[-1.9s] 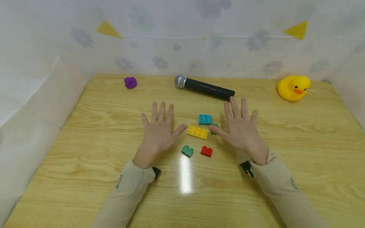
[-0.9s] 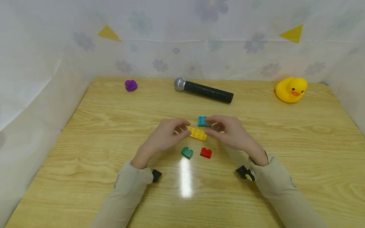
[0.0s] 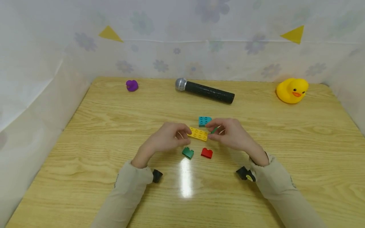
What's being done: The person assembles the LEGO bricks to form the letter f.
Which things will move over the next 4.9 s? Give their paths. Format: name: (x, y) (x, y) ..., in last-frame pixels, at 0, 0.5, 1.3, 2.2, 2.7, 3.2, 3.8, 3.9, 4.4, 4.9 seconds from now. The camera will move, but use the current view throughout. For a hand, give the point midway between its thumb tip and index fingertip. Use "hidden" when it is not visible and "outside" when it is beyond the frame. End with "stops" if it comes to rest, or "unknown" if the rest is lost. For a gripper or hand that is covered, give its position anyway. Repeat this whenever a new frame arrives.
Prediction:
left hand: (193, 138) (193, 146) (192, 152) (191, 152) (190, 150) (191, 150) (191, 150) (191, 150) (188, 147) (189, 148)
right hand: (209, 133) (209, 136) (207, 141) (206, 141) (207, 141) (206, 142) (206, 142) (207, 142) (206, 145) (205, 152)

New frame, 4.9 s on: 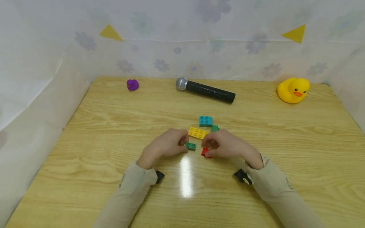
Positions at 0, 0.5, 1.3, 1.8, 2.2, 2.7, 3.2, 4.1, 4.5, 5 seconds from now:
small red brick: (206, 153) (206, 152) (207, 151) (203, 140) (204, 134) (204, 134) (198, 139) (195, 144) stops
right hand: (206, 151) (205, 153) (206, 152) (205, 143) (206, 135) (206, 134) (201, 139) (198, 144) stops

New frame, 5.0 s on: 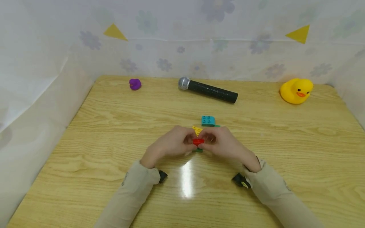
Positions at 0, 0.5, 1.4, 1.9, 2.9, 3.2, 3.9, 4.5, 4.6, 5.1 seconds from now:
long yellow brick: (197, 130) (197, 130) (197, 130) (197, 130) (201, 134) (201, 133) (201, 134) (201, 134) (201, 135) (203, 136)
right hand: (201, 144) (202, 147) (201, 148) (200, 146) (208, 135) (207, 138) (208, 140) stops

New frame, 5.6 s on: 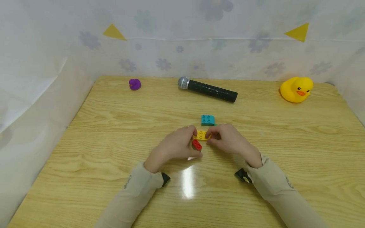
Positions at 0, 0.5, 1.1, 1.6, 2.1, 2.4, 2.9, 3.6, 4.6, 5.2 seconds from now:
long yellow brick: (202, 135) (204, 135) (205, 138) (206, 132) (209, 122) (206, 124) (200, 134) (197, 136) stops
left hand: (200, 146) (199, 146) (196, 146) (196, 146) (194, 146) (194, 145) (196, 142) (192, 139) (191, 141) (194, 142)
right hand: (209, 140) (208, 137) (210, 139) (211, 135) (213, 126) (209, 127) (203, 136) (201, 138) stops

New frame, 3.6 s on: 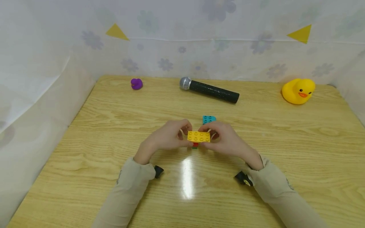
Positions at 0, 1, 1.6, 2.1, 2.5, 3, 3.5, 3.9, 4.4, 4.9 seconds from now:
right hand: (202, 138) (202, 141) (203, 141) (204, 141) (208, 138) (218, 128) (219, 130) (220, 133) (219, 128) (216, 124)

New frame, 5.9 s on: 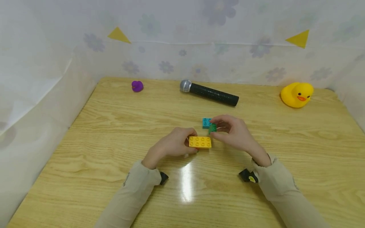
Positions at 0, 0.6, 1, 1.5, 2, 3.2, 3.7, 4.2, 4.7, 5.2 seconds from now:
small green brick: (213, 128) (206, 133) (203, 135) (201, 138) (200, 140) stops
right hand: (212, 128) (206, 132) (202, 136) (199, 139) (199, 141) (198, 143) (199, 143) (210, 129) (214, 121) (211, 124)

